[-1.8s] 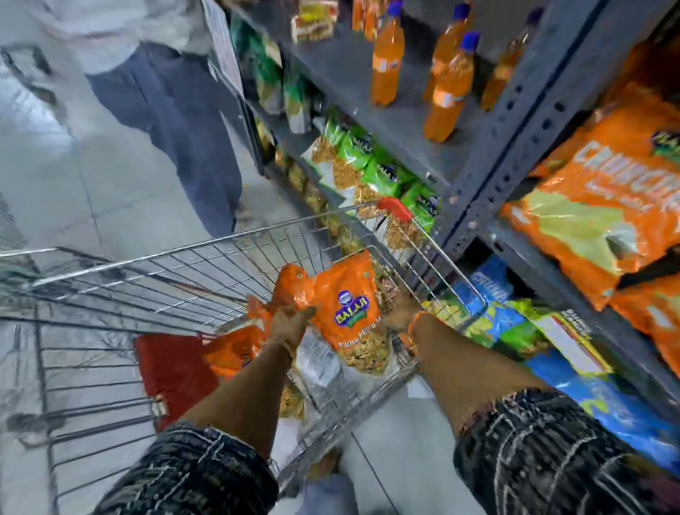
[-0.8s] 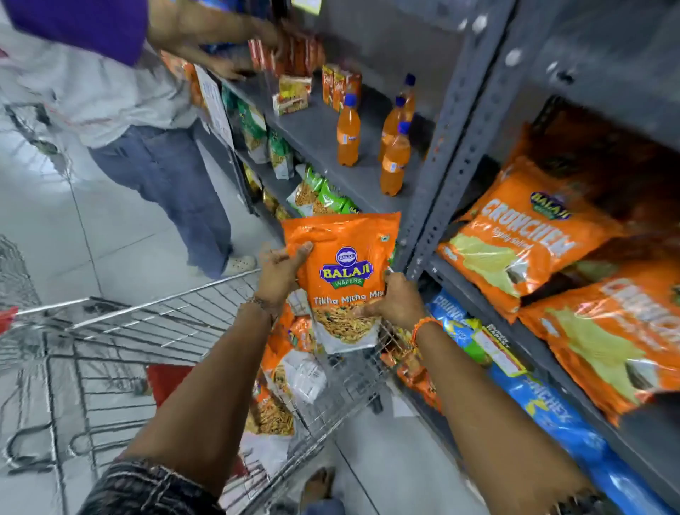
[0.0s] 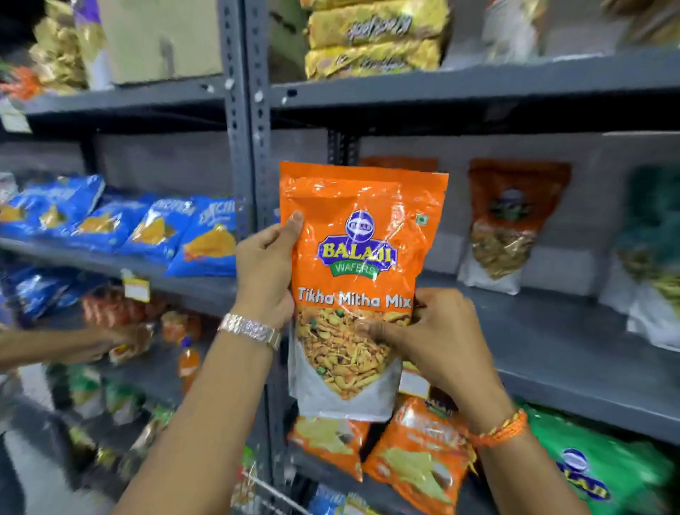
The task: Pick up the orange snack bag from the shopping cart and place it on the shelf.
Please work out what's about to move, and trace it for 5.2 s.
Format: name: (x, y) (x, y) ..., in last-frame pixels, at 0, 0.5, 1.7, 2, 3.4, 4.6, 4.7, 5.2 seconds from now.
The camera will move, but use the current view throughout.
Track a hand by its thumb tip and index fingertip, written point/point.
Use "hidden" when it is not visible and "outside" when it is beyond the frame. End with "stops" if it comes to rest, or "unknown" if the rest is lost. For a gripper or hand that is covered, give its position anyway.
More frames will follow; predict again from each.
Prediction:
orange Balaji Tikha Mitha Mix bag: (356, 287) (394, 227) (387, 220) stops
orange Balaji Tikha Mitha Mix bag: hidden hidden hidden hidden outside (383, 289) (424, 268) (517, 231)
left hand: (305, 220)/(312, 229) (361, 169)/(362, 182) (323, 203)/(319, 199) (215, 302)/(221, 294) outside (352, 264)/(355, 264) (396, 235)/(393, 237) (491, 205)/(479, 215)
right hand: (358, 326)/(387, 327) (394, 249)/(411, 252) (364, 246)/(393, 226) (267, 349)/(292, 311) outside (394, 369)/(395, 332) (432, 341)/(432, 306) (507, 289)/(515, 260)

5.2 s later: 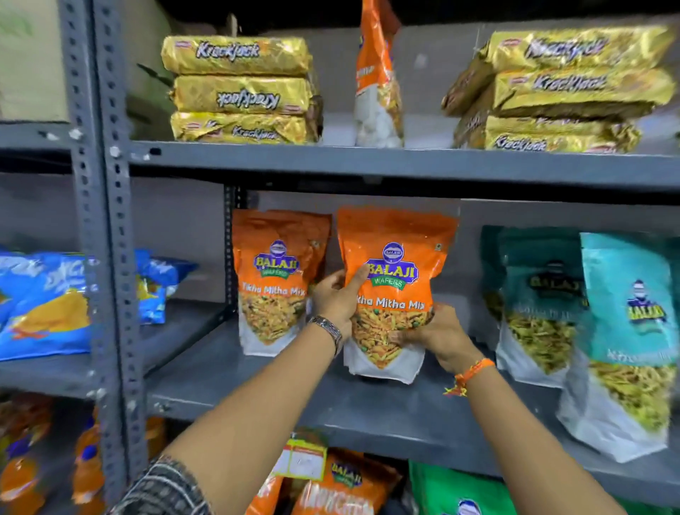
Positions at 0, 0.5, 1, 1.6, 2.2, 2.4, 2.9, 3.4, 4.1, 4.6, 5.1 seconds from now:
orange Balaji Tikha Mitha Mix bag: outside outside outside outside outside outside outside outside (177, 441) (275, 298) (330, 308)
left hand: (371, 265)/(363, 273) (377, 268)/(371, 274) (345, 273)/(337, 263) outside outside outside outside outside (129, 383)/(144, 372) (242, 253)/(244, 254) (305, 270)/(301, 269)
right hand: (392, 346)/(398, 315) (391, 332)/(404, 307) (385, 322)/(433, 281) outside/(115, 489) outside outside outside outside outside/(195, 467) (274, 353)/(283, 326) (324, 357)/(337, 321)

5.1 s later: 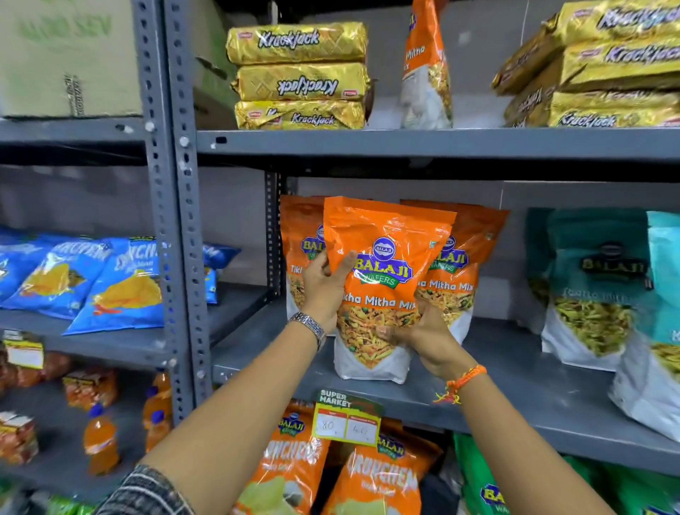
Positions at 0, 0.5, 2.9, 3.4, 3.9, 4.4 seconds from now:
orange Balaji Tikha Mitha Mix bag: hidden hidden outside outside (452, 334) (510, 301)
left hand: (358, 252)/(352, 252) (326, 273)/(311, 249) outside (122, 474)/(118, 485) (382, 269)/(381, 271) (454, 250)/(451, 251)
right hand: (377, 334)/(386, 302) (384, 328)/(428, 287) outside outside (459, 395)/(469, 377) (513, 338)/(528, 334)

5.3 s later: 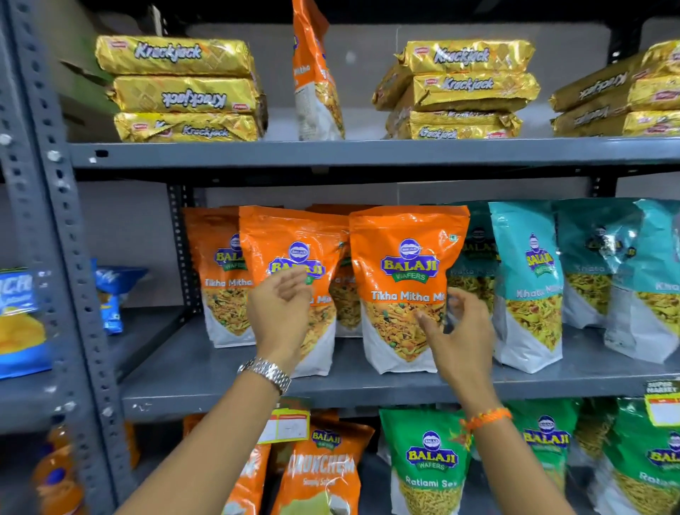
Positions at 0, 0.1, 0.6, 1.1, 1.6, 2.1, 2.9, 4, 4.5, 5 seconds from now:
orange Balaji Tikha Mitha Mix bag: (221, 276) (221, 276) (225, 274) (234, 272) (227, 275) (278, 255) stops
orange Balaji Tikha Mitha Mix bag: (345, 287) (345, 287) (345, 287) (345, 287) (345, 287) (345, 287) (345, 287) (345, 287) (339, 270) (342, 268)
orange Balaji Tikha Mitha Mix bag: (301, 281) (301, 281) (301, 281) (301, 281) (301, 281) (292, 290) (223, 291) (217, 293) stops
left hand: (309, 287)/(304, 266) (270, 296)/(263, 280) (196, 288)/(201, 289) (213, 296)/(205, 284) (201, 312)/(196, 295) (291, 358)/(253, 315) (222, 354)/(185, 322) (274, 326)/(256, 299) (346, 323)/(325, 293) (349, 324)/(334, 294)
right hand: (418, 312)/(445, 294) (387, 318)/(405, 302) (224, 309)/(222, 306) (228, 317)/(251, 299) (200, 344)/(208, 308) (306, 351)/(301, 330) (272, 250)/(264, 251) (327, 322)/(328, 303) (372, 362)/(432, 322) (377, 353)/(440, 304)

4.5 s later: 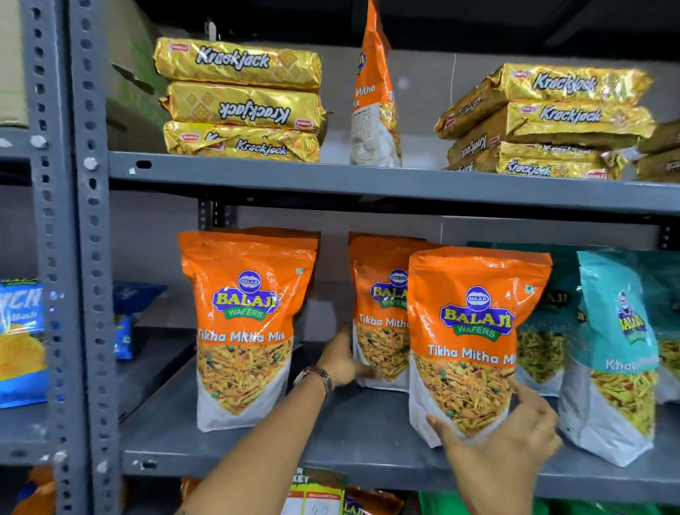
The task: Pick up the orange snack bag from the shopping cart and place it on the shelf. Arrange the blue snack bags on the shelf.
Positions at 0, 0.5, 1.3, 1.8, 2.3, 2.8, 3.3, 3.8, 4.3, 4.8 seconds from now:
orange Balaji Tikha Mitha Mix bag: (382, 311) (384, 309) (468, 314) stops
orange Balaji Tikha Mitha Mix bag: (471, 345) (467, 343) (419, 337) (401, 332) (394, 332) stops
teal Balaji Khatta Mitha Mix bag: (613, 356) (613, 356) (613, 356) (613, 356) (613, 356) (613, 356) (591, 347) (563, 340) (541, 338) (541, 338)
left hand: (386, 374)/(360, 333) (389, 375)/(370, 336) (409, 417)/(369, 345) (397, 413)/(360, 350) (400, 407)/(354, 352) (614, 442)/(528, 360) (633, 430)/(554, 361) (571, 422)/(543, 360) outside outside
right hand: (425, 434)/(502, 390) (430, 421)/(507, 367) (479, 304)/(473, 300) (457, 287)/(448, 293) (490, 313)/(489, 299) (631, 411)/(650, 382) (646, 425)/(620, 387) (625, 419)/(612, 385) outside outside

